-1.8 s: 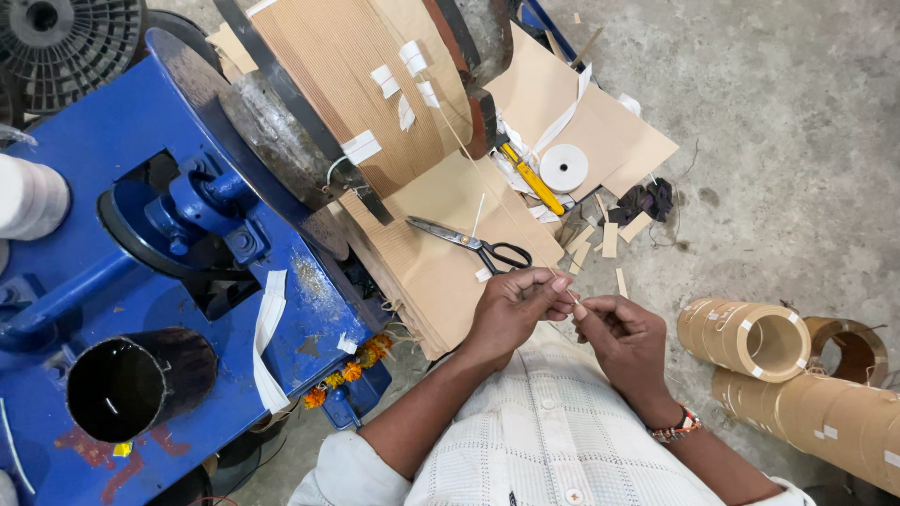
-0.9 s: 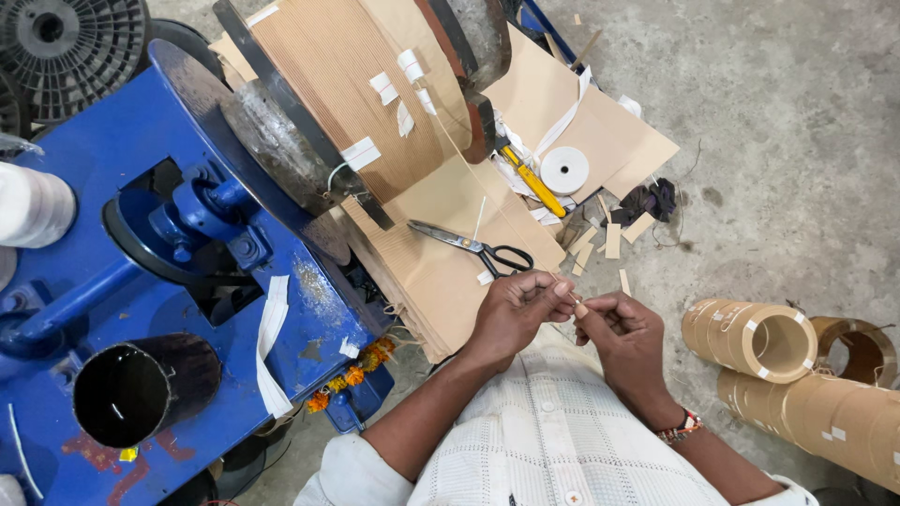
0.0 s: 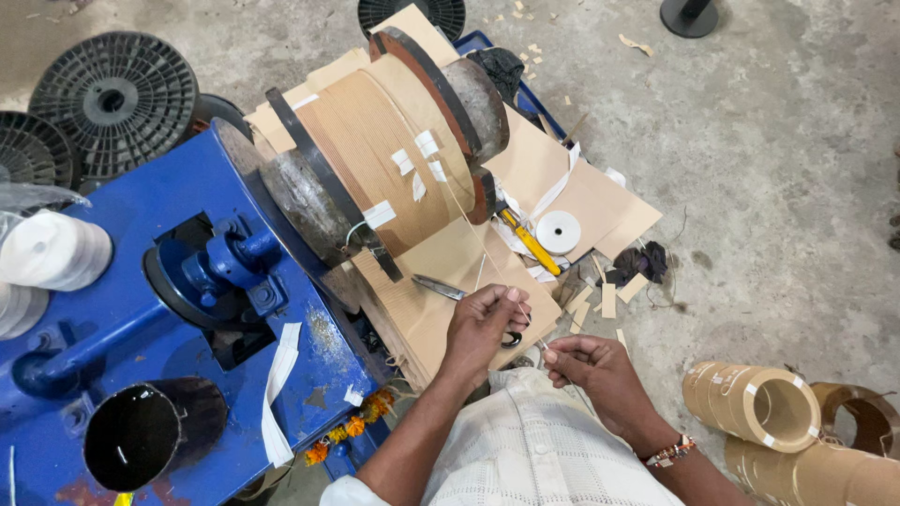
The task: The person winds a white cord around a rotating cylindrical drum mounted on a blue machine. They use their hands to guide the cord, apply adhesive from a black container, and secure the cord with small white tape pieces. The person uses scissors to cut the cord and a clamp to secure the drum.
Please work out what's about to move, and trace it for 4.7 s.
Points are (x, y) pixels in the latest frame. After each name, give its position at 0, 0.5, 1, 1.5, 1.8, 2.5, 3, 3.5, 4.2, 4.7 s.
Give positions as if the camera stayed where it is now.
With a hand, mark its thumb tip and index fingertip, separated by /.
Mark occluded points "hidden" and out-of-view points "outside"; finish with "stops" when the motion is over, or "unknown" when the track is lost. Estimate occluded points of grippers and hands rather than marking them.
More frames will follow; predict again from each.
paper-wrapped winding drum: (382, 155) (382, 155) (382, 155) (382, 155) (382, 155) (382, 155) (382, 155) (382, 155) (382, 155) (395, 141)
cord with white sleeve: (539, 339) (540, 326) (531, 313) (521, 308) (515, 286) (505, 269) (506, 269) (473, 200) (465, 180) (469, 176)
left hand: (515, 292)/(526, 300) (519, 290)/(529, 297) (519, 286)/(531, 291) (500, 258)/(515, 265) (490, 242)/(507, 242) (500, 301)/(509, 303) (549, 335)/(555, 348) (550, 330)/(557, 343) (566, 334)/(566, 349) (396, 81)/(405, 57)
right hand: (553, 355)/(547, 351) (558, 347)/(549, 346) (545, 330)/(536, 333) (541, 337)/(533, 341) (534, 319)/(527, 323) (524, 300)/(516, 297) (521, 304)/(517, 306) (486, 234)/(483, 233) (468, 193)/(465, 194) (471, 192)/(468, 180)

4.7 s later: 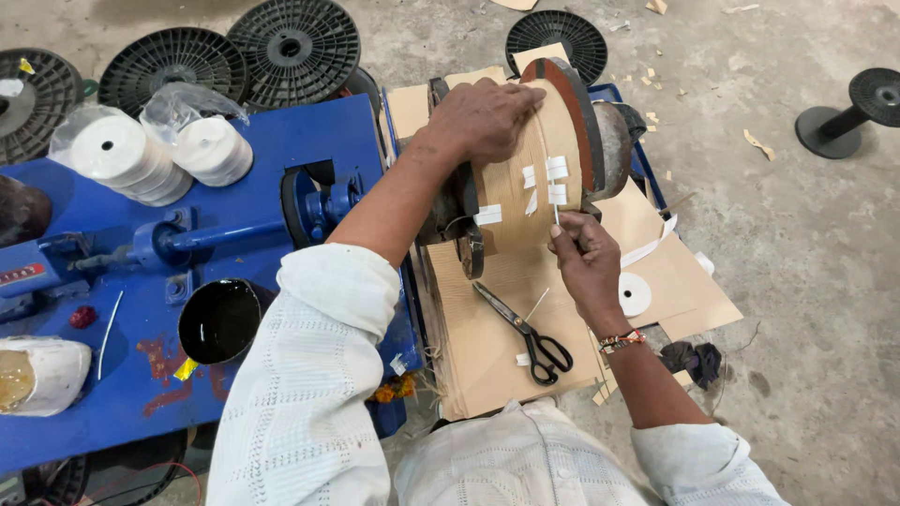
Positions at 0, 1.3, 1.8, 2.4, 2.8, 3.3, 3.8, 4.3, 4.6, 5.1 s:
paper-wrapped winding drum: (517, 162) (524, 125) (531, 112) (529, 135) (527, 139) (528, 134) (533, 139) (530, 128) (527, 120) (524, 128)
cord with white sleeve: (557, 214) (544, 240) (544, 238) (550, 237) (551, 230) (558, 214) (575, 170) (573, 151) (565, 153) (559, 167)
short white tape piece: (557, 167) (557, 167) (557, 167) (557, 167) (557, 167) (557, 167) (557, 167) (557, 167) (557, 167) (554, 102)
left hand: (527, 111)/(541, 94) (543, 156)/(544, 125) (555, 133)/(542, 105) (547, 106)/(527, 109) (535, 127)/(536, 108) (536, 167)/(547, 136) (540, 138)/(549, 97) (532, 112)/(549, 83) (533, 111)/(545, 87) (545, 115)/(513, 108)
right hand: (554, 229)/(554, 217) (537, 240)/(536, 243) (535, 229)/(532, 230) (544, 243)/(545, 252) (549, 239)/(547, 240) (564, 235)/(563, 217) (600, 221)/(590, 194) (620, 159)/(604, 205) (591, 174)/(570, 204) (572, 196)/(556, 226)

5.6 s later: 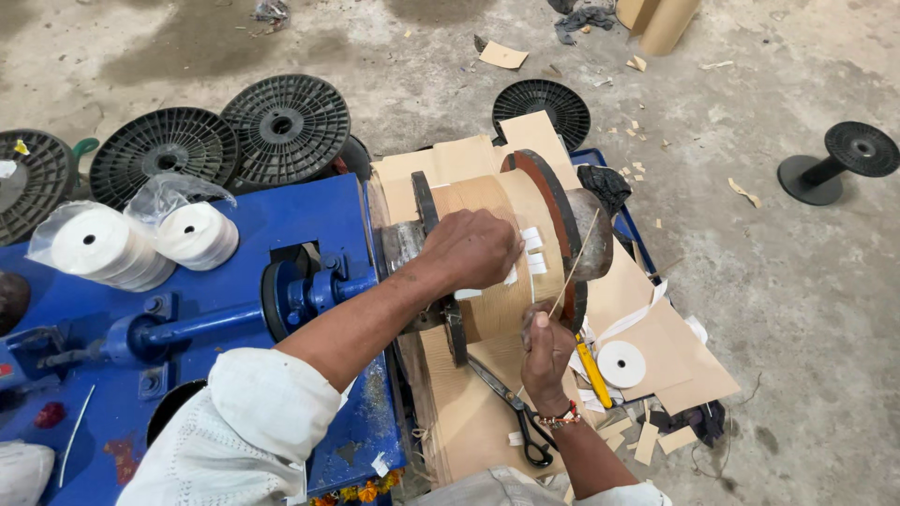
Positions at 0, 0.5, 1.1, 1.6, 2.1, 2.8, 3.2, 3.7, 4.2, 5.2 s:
cord with white sleeve: (532, 285) (531, 278) (520, 286) (522, 287) (523, 277) (519, 267) (521, 270) (525, 287) (519, 261) (533, 254)
short white tape piece: (530, 239) (529, 232) (533, 241) (538, 247) (547, 265) (504, 251) (501, 248) (495, 243) (489, 239) (496, 237)
left hand: (518, 246)/(495, 254) (520, 247)/(496, 263) (522, 250)/(502, 255) (530, 252)/(501, 254) (540, 282)/(493, 275) (522, 282)/(495, 299) (515, 287)/(524, 272) (538, 288)/(521, 282) (540, 281)/(509, 280) (544, 300)/(555, 317)
right hand: (544, 317)/(531, 345) (545, 318)/(533, 343) (535, 319)/(526, 348) (539, 319)/(527, 346) (540, 316)/(527, 341) (540, 318)/(528, 343) (539, 320)/(529, 347) (538, 321)/(531, 349) (539, 320)/(529, 347) (538, 376)/(540, 366)

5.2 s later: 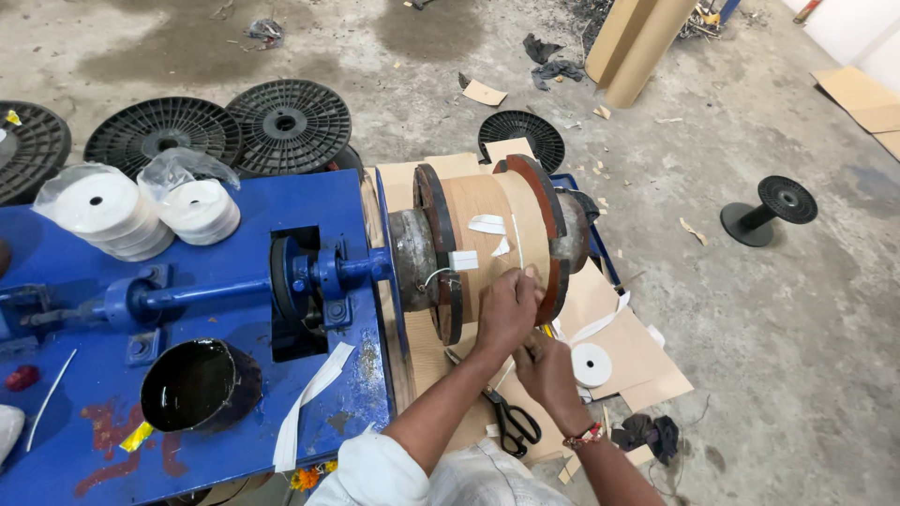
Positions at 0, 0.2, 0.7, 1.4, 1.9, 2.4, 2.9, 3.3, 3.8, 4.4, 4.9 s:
paper-wrapped winding drum: (492, 246) (492, 246) (492, 246) (492, 246) (498, 238) (494, 244) (498, 244) (510, 239) (512, 241) (517, 229) (538, 236)
black-handled scissors: (496, 401) (496, 401) (496, 401) (496, 401) (524, 405) (548, 340) (508, 291) (548, 359) (514, 319) (519, 364) (576, 346)
short white tape piece: (487, 224) (487, 224) (487, 224) (487, 224) (493, 221) (496, 226) (496, 225) (498, 245) (506, 242) (511, 219) hidden
left hand: (529, 271)/(537, 288) (528, 278)/(536, 289) (521, 277)/(531, 293) (494, 292)/(488, 283) (511, 220)/(486, 206) (498, 219)/(484, 227) (492, 222)/(483, 229) (513, 285)/(479, 245) (503, 243)/(492, 246) (493, 193)/(481, 206) (541, 285)/(532, 253)
right hand: (520, 345)/(522, 336) (526, 351)/(523, 341) (510, 302)/(524, 278) (537, 373)/(540, 364) (548, 422)/(538, 396) (608, 384)/(547, 363) (554, 322)/(503, 323) (592, 398)/(539, 379) (566, 362)/(507, 347) (534, 406)/(516, 381) (588, 395)/(563, 366)

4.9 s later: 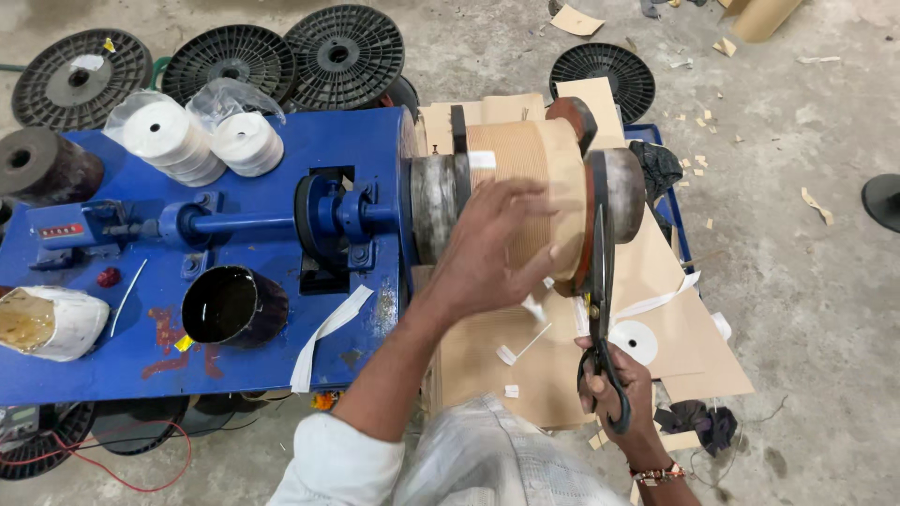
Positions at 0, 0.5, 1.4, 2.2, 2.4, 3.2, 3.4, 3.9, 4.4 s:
paper-wrapped winding drum: (527, 200) (543, 188) (537, 175) (286, 247) (241, 283) (241, 283) (241, 283) (398, 202) (407, 201)
black-handled scissors: (598, 323) (546, 322) (543, 328) (533, 344) stops
left hand: (546, 254)/(541, 217) (528, 170)/(516, 176) (510, 155)/(502, 173) (410, 288)/(399, 267) (408, 280)/(402, 273) (397, 280)/(392, 288) (409, 274)/(401, 281) (416, 293)/(407, 284) (416, 295)/(406, 285)
right hand: (592, 379)/(578, 343) (575, 372)/(535, 347) (545, 387)/(542, 350) (324, 337)/(308, 294) (224, 337)/(201, 279) (247, 312)/(240, 289) (247, 326)/(241, 297) (504, 198)/(552, 166) (519, 224)/(519, 200)

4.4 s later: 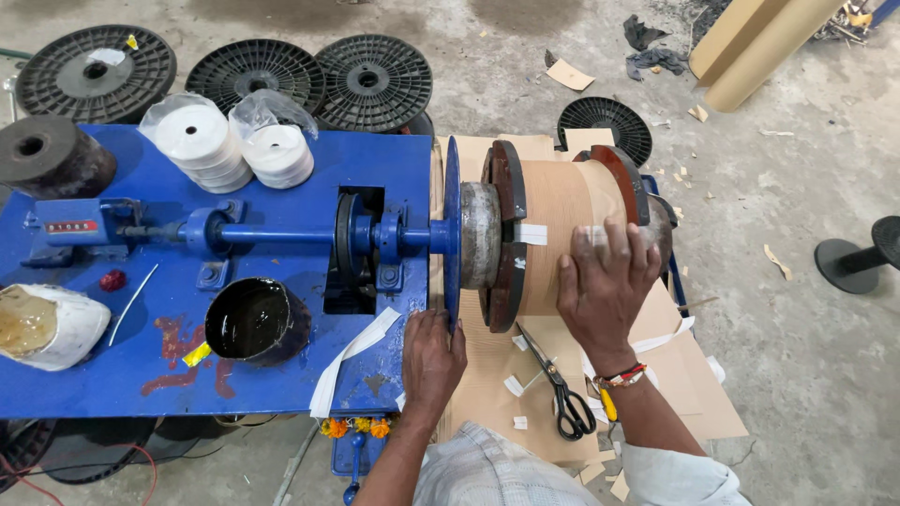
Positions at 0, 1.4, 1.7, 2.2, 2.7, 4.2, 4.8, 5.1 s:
paper-wrapped winding drum: (562, 236) (578, 235) (574, 222) (474, 256) (442, 282) (556, 246) (562, 242) (569, 239)
left hand: (456, 326)/(446, 314) (456, 326)/(447, 316) (458, 324)/(446, 314) (473, 288)/(451, 270) (455, 307)/(436, 294) (453, 324)/(442, 313) stops
right hand: (575, 262)/(579, 239) (568, 271)/(592, 234) (563, 267)/(593, 229) (535, 252)/(542, 225) (243, 367)/(228, 304) (572, 221)/(616, 191) (559, 251)/(582, 220) (544, 256)/(569, 221)

